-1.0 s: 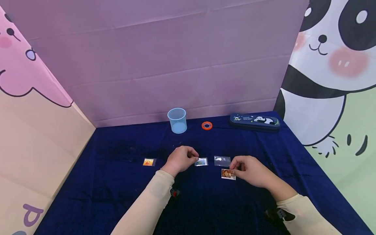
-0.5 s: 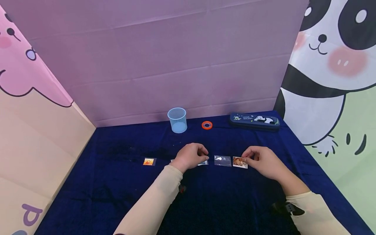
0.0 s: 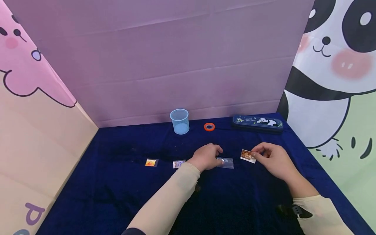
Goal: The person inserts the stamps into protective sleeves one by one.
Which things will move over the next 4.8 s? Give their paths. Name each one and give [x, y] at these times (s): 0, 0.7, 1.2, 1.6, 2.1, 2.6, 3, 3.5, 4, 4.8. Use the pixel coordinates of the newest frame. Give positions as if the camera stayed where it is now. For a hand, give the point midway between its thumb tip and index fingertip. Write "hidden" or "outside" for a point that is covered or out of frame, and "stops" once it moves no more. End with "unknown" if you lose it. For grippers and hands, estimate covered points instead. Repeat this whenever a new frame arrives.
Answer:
brown and orange picture stamp: [248, 156] [250, 152] [249, 151] [247, 152] [240, 148] [230, 132] [223, 130] [218, 132] stops
clear plastic stamp sleeve: [226, 163] [227, 163] [218, 154] [212, 145] [206, 142] [200, 136] [195, 134] [194, 132] [195, 134] [199, 131]
left hand: [229, 157] [231, 160] [224, 149] [216, 143] [209, 138] [203, 132] [196, 130] stops
right hand: [257, 152] [260, 148] [259, 147] [255, 148] [248, 144] [239, 129] [232, 125] stops

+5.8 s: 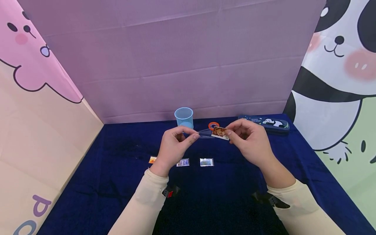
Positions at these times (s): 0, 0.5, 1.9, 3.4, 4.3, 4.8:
brown and orange picture stamp: [221, 133] [219, 136] [217, 139] [213, 139] [211, 141] [214, 139]
clear plastic stamp sleeve: [206, 133] [206, 135] [206, 139] [208, 138] [209, 140] [212, 139]
right hand: [232, 130] [230, 132] [227, 135] stops

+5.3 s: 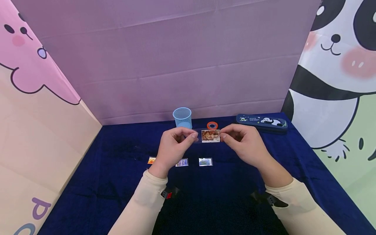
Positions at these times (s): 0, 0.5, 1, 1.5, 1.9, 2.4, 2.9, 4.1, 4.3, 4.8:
left hand: [203, 135] [205, 136] [207, 136] [207, 137] [207, 137] [208, 139] [209, 139] [208, 138] [209, 138] [212, 139]
right hand: [226, 134] [224, 136] [224, 138] [225, 138] [224, 139] [223, 141] [223, 141] [225, 137] [227, 135] [235, 128]

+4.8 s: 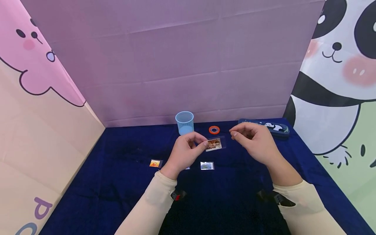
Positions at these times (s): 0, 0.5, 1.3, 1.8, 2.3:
brown and orange picture stamp: [213, 144] [224, 151] [230, 163] [234, 168] [232, 169]
clear plastic stamp sleeve: [216, 144] [226, 151] [231, 163] [236, 168] [234, 169]
left hand: [214, 142] [225, 148] [232, 157] [235, 162] [233, 163]
right hand: [237, 132] [241, 129] [252, 126] [256, 129] [257, 133]

